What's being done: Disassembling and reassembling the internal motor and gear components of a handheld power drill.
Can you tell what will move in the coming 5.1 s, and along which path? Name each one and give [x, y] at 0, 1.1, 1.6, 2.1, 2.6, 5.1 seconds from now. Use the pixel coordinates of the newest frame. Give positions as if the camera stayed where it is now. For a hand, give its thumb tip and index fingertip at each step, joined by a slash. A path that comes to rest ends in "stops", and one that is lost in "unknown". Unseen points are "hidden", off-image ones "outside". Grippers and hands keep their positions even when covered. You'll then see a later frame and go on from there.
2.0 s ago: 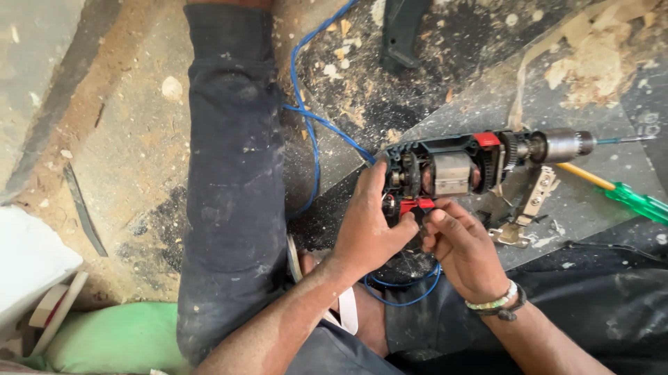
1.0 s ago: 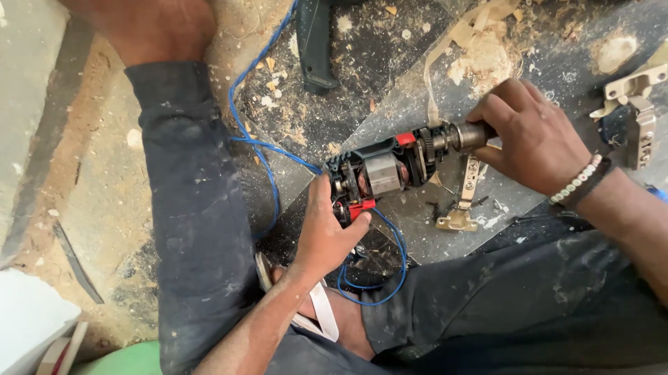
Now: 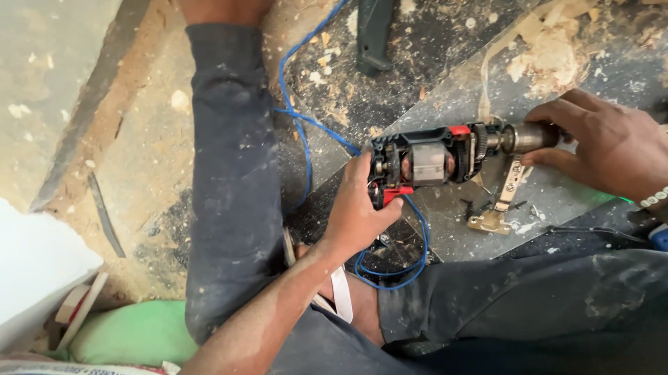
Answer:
corded power drill: [433, 160] [467, 129] [469, 126] [469, 127] [470, 125] [497, 112]
dark green drill casing half: [375, 29] [375, 29] [375, 29] [375, 29] [375, 29] [601, 164]
left hand: [399, 201]/[366, 146] [394, 202]/[360, 157] [418, 159]/[378, 126] [416, 158]/[376, 124] [415, 155]/[380, 128] [412, 132]/[411, 128]
right hand: [526, 163]/[537, 118] [563, 148]/[567, 122] [557, 164]/[576, 128] [554, 170]/[580, 135] [551, 167]/[578, 134] [653, 169]/outside

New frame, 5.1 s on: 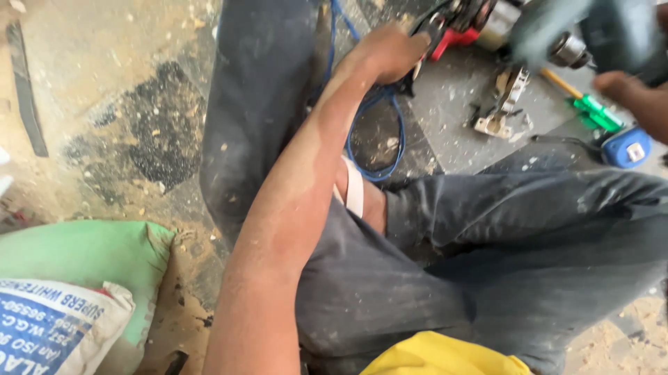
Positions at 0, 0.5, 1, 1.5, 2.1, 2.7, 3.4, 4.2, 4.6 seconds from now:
corded power drill: [496, 23] [486, 35] [486, 35] [483, 36] [477, 39] [477, 37] [475, 34] [463, 40] [468, 36]
dark green drill casing half: [600, 31] [558, 4] outside [526, 4] [523, 4] [519, 5] [512, 8] [497, 20] [502, 19]
left hand: [427, 30]/[417, 37] [414, 33]/[380, 65] [394, 23]/[382, 75] [448, 61]/[392, 72] [440, 88]/[400, 80] [435, 83]/[399, 80] [426, 57]/[404, 80] [413, 58]/[405, 65] [442, 70]/[427, 10]
right hand: [596, 81]/[625, 63] [541, 70]/outside [533, 54]/outside [520, 59]/outside [515, 59]/outside [512, 62]/outside [519, 69]/outside [577, 46]/[576, 18] [556, 63]/outside

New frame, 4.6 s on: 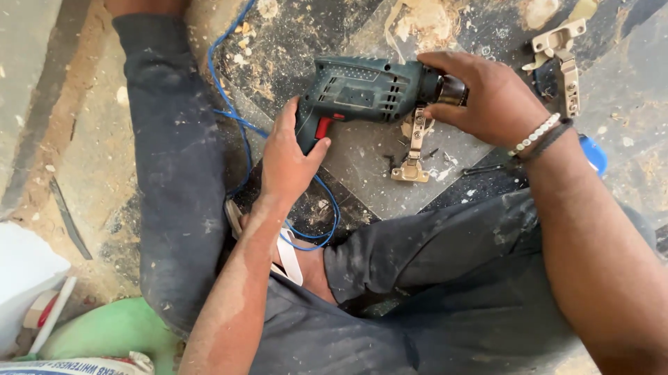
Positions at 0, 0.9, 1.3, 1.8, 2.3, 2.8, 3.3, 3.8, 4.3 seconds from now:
corded power drill: [365, 92] [369, 93] [365, 95] [363, 94] [360, 98] [364, 99] [371, 115] [337, 161] [270, 216]
dark green drill casing half: [357, 92] [361, 95] [357, 97] [354, 97] [355, 99] [359, 101] [358, 121] [329, 173] [266, 243]
left hand: [328, 141]/[295, 96] [304, 121]/[291, 96] [314, 97]/[319, 117] [316, 92]/[319, 128] [322, 94]/[326, 131] [325, 94]/[341, 122] [306, 139]/[337, 145] [327, 239]/[257, 125] [289, 278]/[267, 210]
right hand: [427, 119]/[423, 55] [419, 120]/[417, 60] [384, 134]/[368, 54] [376, 139]/[366, 53] [382, 134]/[379, 53] [373, 142]/[375, 42] [416, 116]/[389, 107] [360, 173]/[359, 136] [253, 260]/[272, 183]

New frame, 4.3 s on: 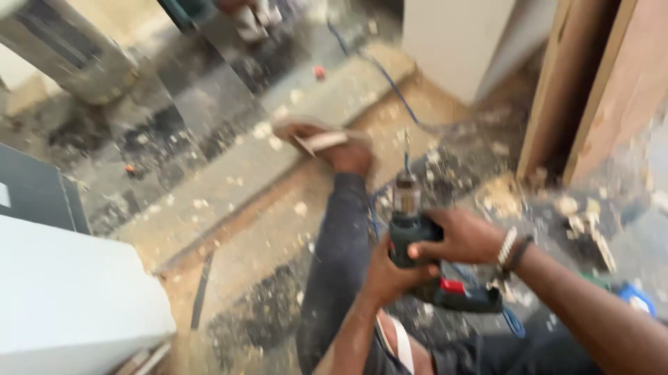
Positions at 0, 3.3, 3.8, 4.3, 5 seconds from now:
corded power drill: [415, 245] hidden hidden [421, 236] [435, 227]
dark green drill casing half: [415, 255] hidden hidden hidden [440, 233]

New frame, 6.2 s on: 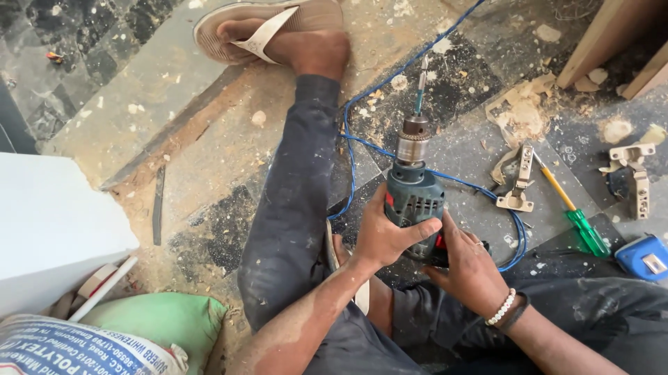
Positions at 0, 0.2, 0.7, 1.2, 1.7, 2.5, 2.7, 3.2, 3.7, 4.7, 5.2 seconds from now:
corded power drill: [414, 203] [411, 199] [411, 198] [410, 197] [420, 202] [430, 209] [417, 202] [417, 199] [425, 204] [412, 197] [402, 192]
dark green drill casing half: [420, 210] [417, 206] [417, 205] [416, 205] [426, 213] [436, 218] [421, 209] [423, 205] [431, 209] [419, 203] [409, 197]
left hand: [437, 224]/[417, 188] [436, 221]/[419, 191] [435, 219]/[419, 191] [434, 218]/[419, 190] [444, 228]/[428, 193] [450, 236]/[429, 198] [434, 225]/[424, 196] [436, 219]/[424, 198] [441, 227]/[431, 192] [426, 213]/[416, 188] [416, 202]/[405, 182]
right hand: [425, 274]/[449, 206] [428, 269]/[447, 205] [426, 271]/[446, 204] [431, 272]/[445, 208] [426, 265]/[440, 226] [423, 269]/[444, 218] [421, 277]/[443, 224] [424, 275]/[449, 203] [431, 276]/[456, 206] [421, 260]/[432, 216] [418, 270]/[439, 198]

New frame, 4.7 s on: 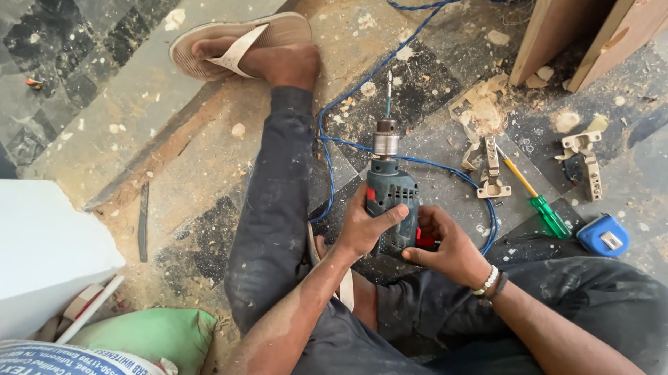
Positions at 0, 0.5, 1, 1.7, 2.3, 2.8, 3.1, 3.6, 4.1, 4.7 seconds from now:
corded power drill: [392, 196] [383, 192] [385, 190] [384, 189] [386, 190] [395, 207] [400, 216] [385, 190] [373, 186] [370, 183]
dark green drill casing half: [399, 202] [389, 196] [391, 194] [390, 193] [393, 194] [403, 213] [407, 225] [392, 195] [379, 190] [377, 189]
left hand: [405, 210]/[395, 187] [395, 200]/[385, 182] [396, 198]/[387, 182] [394, 198]/[385, 183] [399, 200]/[388, 180] [409, 226]/[394, 187] [412, 234]/[395, 192] [396, 202]/[386, 177] [382, 191]/[374, 175] [378, 186]/[372, 173]
right hand: [404, 256]/[413, 214] [403, 267]/[417, 196] [404, 264]/[418, 192] [406, 262]/[417, 190] [405, 264]/[420, 190] [410, 260]/[432, 202] [414, 257]/[435, 208] [405, 263]/[423, 190] [407, 260]/[409, 214] [405, 255]/[408, 213]

